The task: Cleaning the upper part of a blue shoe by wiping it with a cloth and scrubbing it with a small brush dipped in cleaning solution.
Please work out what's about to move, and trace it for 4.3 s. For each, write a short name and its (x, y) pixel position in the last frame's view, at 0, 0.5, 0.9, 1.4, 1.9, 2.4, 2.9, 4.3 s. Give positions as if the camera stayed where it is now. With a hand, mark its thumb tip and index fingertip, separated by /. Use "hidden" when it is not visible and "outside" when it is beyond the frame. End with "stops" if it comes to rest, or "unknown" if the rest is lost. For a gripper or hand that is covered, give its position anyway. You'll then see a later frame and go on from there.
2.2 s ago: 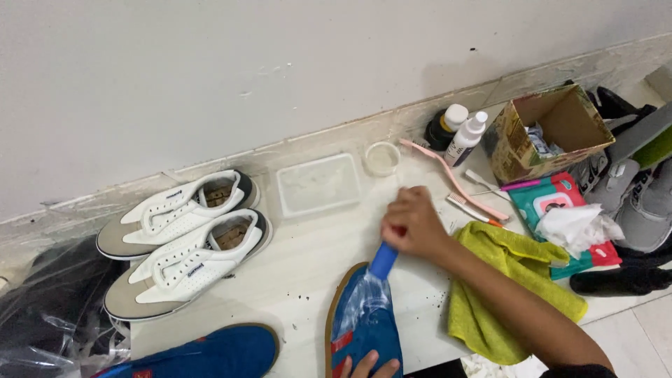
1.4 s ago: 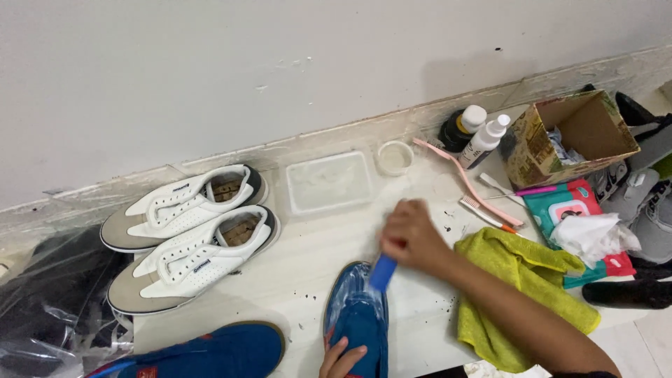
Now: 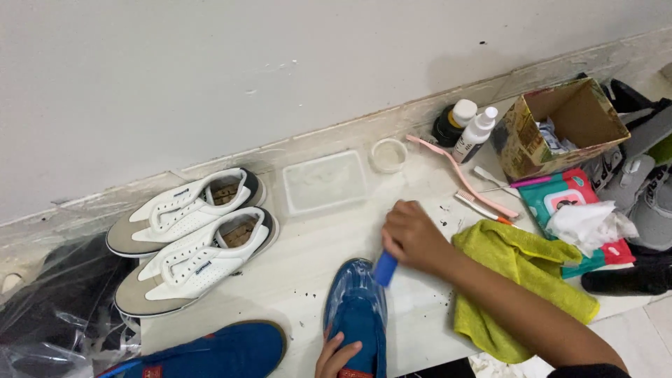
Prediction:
blue scrub brush: (387, 264) (369, 251) (351, 263) (333, 285) (347, 258) (369, 276) (360, 283) (379, 259)
left hand: (371, 370)/(357, 345) (385, 367)/(369, 337) (382, 365)/(376, 340) (386, 367)/(378, 341) (383, 369)/(383, 357) (379, 371)/(369, 342) (391, 369)/(371, 338) (386, 368)/(369, 336)
right hand: (384, 232)/(389, 240) (374, 226)/(387, 232) (352, 244)/(364, 242) (331, 264)/(341, 257) (349, 233)/(364, 234) (362, 249)/(376, 260) (361, 258)/(369, 262) (374, 234)/(390, 246)

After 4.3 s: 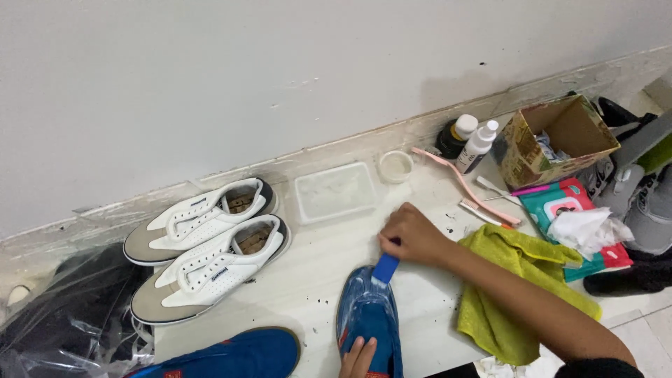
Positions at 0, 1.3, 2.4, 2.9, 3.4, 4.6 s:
blue scrub brush: (387, 264) (387, 273) (387, 258) (377, 251) (358, 267) (405, 279)
blue suede shoe: (369, 329) (355, 330) (365, 328) (370, 329) (371, 331) (366, 329)
left hand: (394, 376)/(377, 344) (371, 371)/(348, 341) (359, 369)/(355, 347) (387, 376)/(371, 348) outside/(373, 346) outside/(366, 348)
right hand: (382, 240)/(397, 251) (373, 242)/(389, 251) (381, 234)/(390, 244) (378, 227)/(388, 234) (359, 244)/(371, 250) (390, 255)/(400, 256)

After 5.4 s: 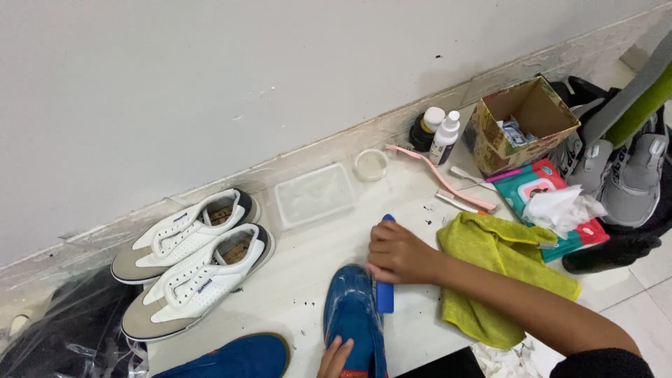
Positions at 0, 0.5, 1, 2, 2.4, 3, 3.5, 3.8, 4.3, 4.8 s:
blue scrub brush: (385, 288) (376, 273) (378, 271) (377, 265) (378, 248) (359, 268) (353, 255) (346, 261) (327, 297) (328, 280)
blue suede shoe: (353, 328) (351, 328) (355, 332) (359, 325) (362, 324) (367, 326) (364, 324) (361, 325) (365, 329) (367, 330)
left hand: (368, 377)/(350, 345) outside outside (366, 363)/(364, 349) (373, 368)/(366, 346) (378, 361)/(375, 346) (375, 362)/(370, 343) (372, 363)/(368, 343) (372, 352)/(373, 343) (396, 370)/(392, 359)
right hand: (367, 265)/(377, 265) (364, 250)/(375, 253) (369, 300)/(380, 266) (367, 293)/(376, 264) (359, 260)/(380, 246) (339, 281)/(363, 264) (334, 262)/(362, 247) (328, 271)/(352, 251) (310, 313)/(336, 284) (313, 281)/(339, 254)

